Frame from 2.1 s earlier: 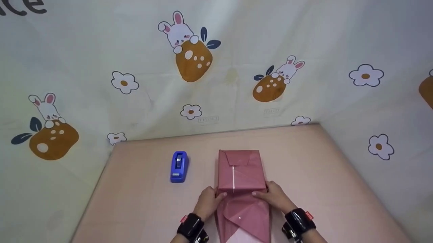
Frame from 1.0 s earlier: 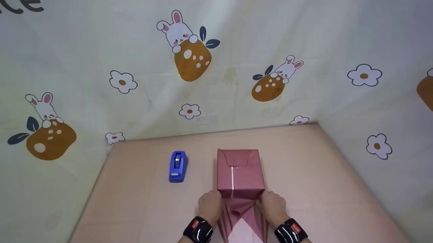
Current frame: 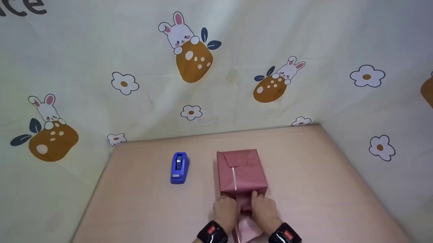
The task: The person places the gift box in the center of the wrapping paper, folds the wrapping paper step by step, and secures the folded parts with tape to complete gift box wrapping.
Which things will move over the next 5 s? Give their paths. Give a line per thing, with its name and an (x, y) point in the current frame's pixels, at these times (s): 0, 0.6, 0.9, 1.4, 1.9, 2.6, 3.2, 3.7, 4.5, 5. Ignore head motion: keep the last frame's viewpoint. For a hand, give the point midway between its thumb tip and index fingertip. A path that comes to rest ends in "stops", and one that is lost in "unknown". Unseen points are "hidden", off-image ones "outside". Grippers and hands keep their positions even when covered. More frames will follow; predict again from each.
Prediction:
left hand: (232, 207) (239, 206) (231, 206) (234, 204) (232, 204) (232, 194) (231, 192) (233, 189) (235, 186) (232, 184)
right hand: (252, 206) (251, 205) (252, 201) (252, 206) (252, 203) (254, 196) (253, 186) (252, 186) (252, 185) (248, 185)

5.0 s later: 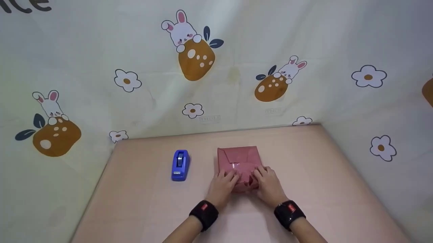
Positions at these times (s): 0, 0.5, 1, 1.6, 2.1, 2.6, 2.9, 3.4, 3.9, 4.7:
left hand: (232, 182) (237, 184) (236, 179) (233, 179) (229, 175) (239, 175) (239, 175) (239, 175) (239, 175) (230, 194)
right hand: (248, 184) (249, 182) (248, 180) (247, 176) (246, 174) (245, 171) (242, 169) (244, 171) stops

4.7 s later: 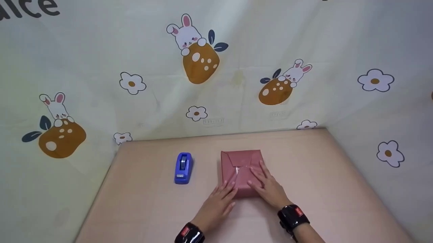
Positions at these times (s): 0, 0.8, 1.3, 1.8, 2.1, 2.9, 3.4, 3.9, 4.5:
left hand: (233, 198) (175, 177) (179, 175) (177, 175) (177, 180) (176, 186) stops

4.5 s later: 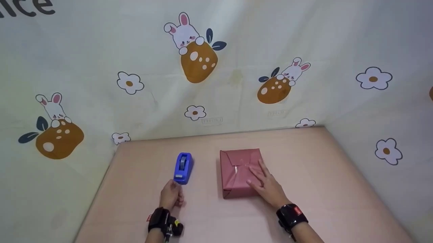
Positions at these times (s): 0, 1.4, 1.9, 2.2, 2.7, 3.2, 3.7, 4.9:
piece of clear tape: (175, 183) (244, 176) (247, 177) (248, 177) (251, 176) (250, 176) (248, 172) (241, 169)
left hand: (177, 188) (242, 177) (242, 180) (242, 180) (245, 177) (241, 172) (246, 189) (239, 181)

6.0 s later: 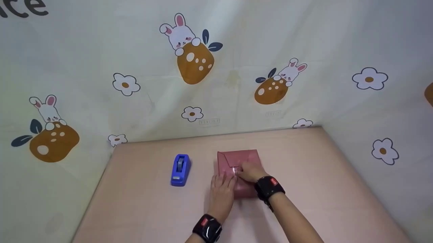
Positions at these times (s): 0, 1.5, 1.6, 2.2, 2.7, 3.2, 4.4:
gift box in pink wrapping paper: (240, 174) (241, 174) (241, 174) (242, 175) (242, 176) (243, 170) (231, 178)
left hand: (230, 183) (223, 181) (223, 183) (222, 191) (222, 190) (220, 178) (207, 177)
right hand: (236, 176) (251, 180) (254, 178) (256, 186) (255, 186) (257, 178) (247, 175)

